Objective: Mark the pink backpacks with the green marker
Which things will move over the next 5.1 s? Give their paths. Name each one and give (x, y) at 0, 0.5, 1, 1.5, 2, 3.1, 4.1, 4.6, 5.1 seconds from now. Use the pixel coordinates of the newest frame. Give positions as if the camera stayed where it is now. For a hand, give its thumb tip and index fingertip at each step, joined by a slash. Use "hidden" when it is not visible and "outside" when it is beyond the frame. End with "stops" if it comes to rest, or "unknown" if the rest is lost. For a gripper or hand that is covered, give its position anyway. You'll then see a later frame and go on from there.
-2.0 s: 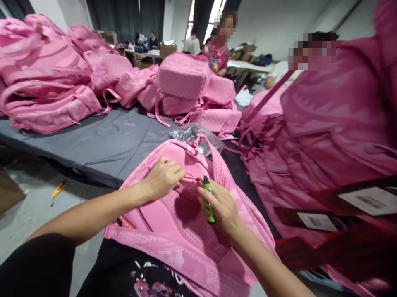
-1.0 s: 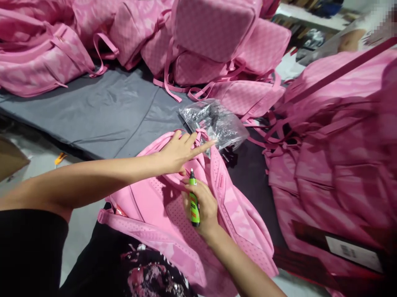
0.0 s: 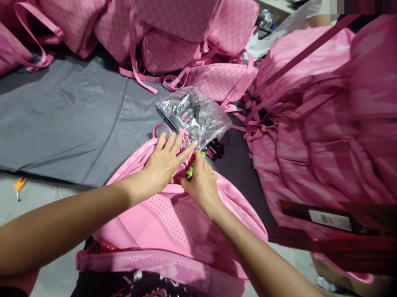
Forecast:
green marker: (192, 167) (195, 170) (196, 208) (205, 201) (196, 182) (189, 185) (184, 188) (184, 188) (183, 184)
pink camouflage backpack: (177, 219) (180, 217) (184, 219) (188, 215) (180, 213) (177, 215) stops
left hand: (173, 172)/(193, 143) (178, 170)/(206, 143) (176, 168)/(197, 139) (170, 164)/(191, 139) (173, 165)/(186, 135) (171, 164)/(185, 136) stops
right hand: (184, 176)/(193, 151) (187, 175)/(193, 157) (188, 196)/(187, 193) (192, 198)/(195, 181) (186, 181)/(185, 175) (181, 184)/(177, 184) (179, 184)/(174, 183) stops

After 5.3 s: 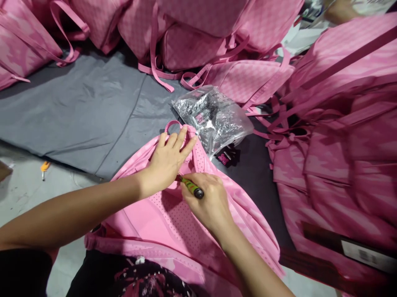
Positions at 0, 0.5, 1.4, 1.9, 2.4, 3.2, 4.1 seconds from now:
green marker: (190, 186) (182, 194) (176, 192) (162, 185) (161, 185) (168, 185) (265, 184)
pink camouflage backpack: (181, 219) (186, 225) (185, 220) (183, 217) (182, 218) (184, 217) (171, 214)
left hand: (177, 165)/(195, 136) (154, 176)/(181, 136) (143, 166)/(157, 131) (143, 162)/(159, 132) (143, 162)/(159, 131) (143, 162)/(158, 132) (145, 160)/(157, 132)
right hand: (186, 184)/(183, 184) (174, 192)/(171, 189) (166, 190)/(165, 184) (157, 185)/(154, 177) (157, 184)/(152, 175) (157, 182)/(154, 173) (245, 170)/(233, 161)

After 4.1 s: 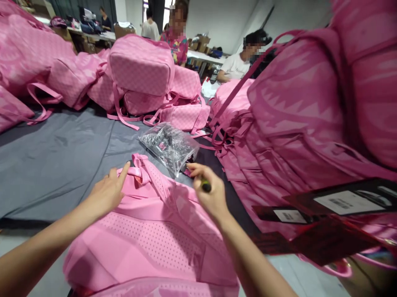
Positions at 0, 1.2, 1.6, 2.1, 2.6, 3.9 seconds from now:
green marker: (205, 184) (189, 217) (180, 220) (171, 197) (166, 184) hidden
pink camouflage backpack: (155, 239) (160, 252) (160, 252) (154, 234) (153, 237) (146, 233)
small black tag card: (189, 171) (168, 204) (153, 210) (137, 193) (138, 196) hidden
left hand: (121, 191)/(128, 165) (162, 197)/(157, 195) (144, 215)/(144, 213) (112, 209)/(101, 193) (116, 209)/(101, 194) (107, 206)/(101, 194)
right hand: (192, 178)/(184, 174) (184, 200)/(171, 192) (163, 212)/(163, 216) (143, 193)/(140, 194) (142, 197)/(139, 201) (122, 193)/(118, 195)

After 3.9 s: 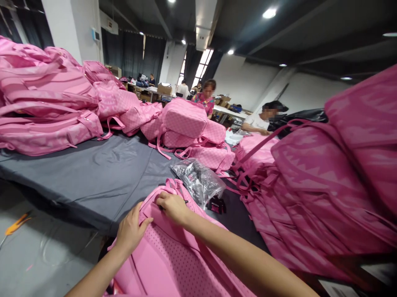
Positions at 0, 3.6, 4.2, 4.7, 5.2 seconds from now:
green marker: hidden outside (183, 224) (193, 242) (214, 246)
pink camouflage backpack: (174, 256) (299, 178) stops
pink camouflage backpack: hidden (152, 237) (157, 229) (165, 229) (180, 238)
left hand: (147, 215)/(142, 203) (172, 207)/(168, 193) outside/(211, 296) outside/(174, 269) (209, 221)/(200, 213)
right hand: (162, 207)/(157, 208) (200, 288)/outside (178, 227)/(176, 206) (194, 249)/(188, 231) (206, 248)/(215, 234)

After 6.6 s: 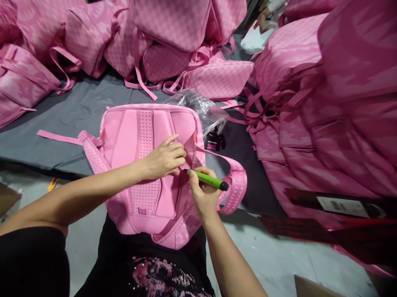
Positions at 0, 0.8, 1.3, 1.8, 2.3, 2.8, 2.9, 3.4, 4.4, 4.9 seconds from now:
green marker: (207, 179) (211, 172) (212, 173) (211, 171) (208, 173) (307, 215) hidden (201, 206) (200, 211) (196, 148)
pink camouflage backpack: (152, 169) (153, 165) (154, 163) (154, 161) (156, 177) (161, 201) (176, 224) (186, 238) (189, 239) (182, 221)
left hand: (183, 172)/(179, 165) (184, 167)/(182, 165) (185, 169)/(182, 165) (186, 170)/(182, 164) (183, 170)/(182, 162) (165, 163)/(162, 154) (173, 175)/(162, 161) (176, 172)/(180, 165) (173, 175)/(196, 137) (172, 165)/(190, 136)
right hand: (192, 171)/(194, 172) (192, 165)/(195, 169) (194, 166)/(197, 170) (194, 164)/(196, 168) (192, 165)/(193, 167) (242, 217)/(226, 179) unknown

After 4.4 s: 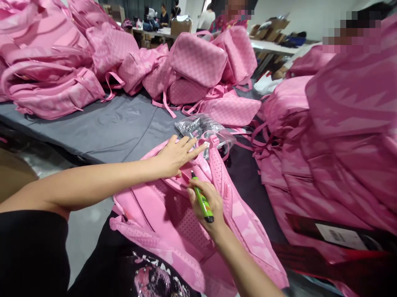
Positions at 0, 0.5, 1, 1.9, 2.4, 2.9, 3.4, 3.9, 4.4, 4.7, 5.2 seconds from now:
green marker: (202, 199) (204, 157) (201, 165) (199, 165) (200, 164) (199, 156) (197, 162) (204, 164) (203, 166) stops
pink camouflage backpack: (189, 223) (184, 215) (188, 210) (188, 209) (187, 209) (186, 207) (190, 208) (185, 200) (185, 200) (183, 202) (188, 202)
left hand: (182, 174)/(206, 145) (182, 167)/(201, 145) (182, 165)/(202, 149) (179, 171)/(205, 151) (184, 163)/(201, 147) (182, 163)/(197, 145) (181, 164)/(198, 147) (189, 164)/(213, 153) (186, 170)/(213, 157) (190, 163)/(209, 154) (188, 162)/(204, 151)
right hand: (191, 189)/(189, 184) (186, 169)/(200, 149) (193, 173)/(201, 155) (196, 173)/(201, 155) (192, 173)/(201, 154) (187, 167)/(198, 150) (190, 169)/(199, 150) (194, 174)/(203, 152) (193, 174)/(203, 153) (192, 173)/(201, 153) (195, 175)/(203, 154)

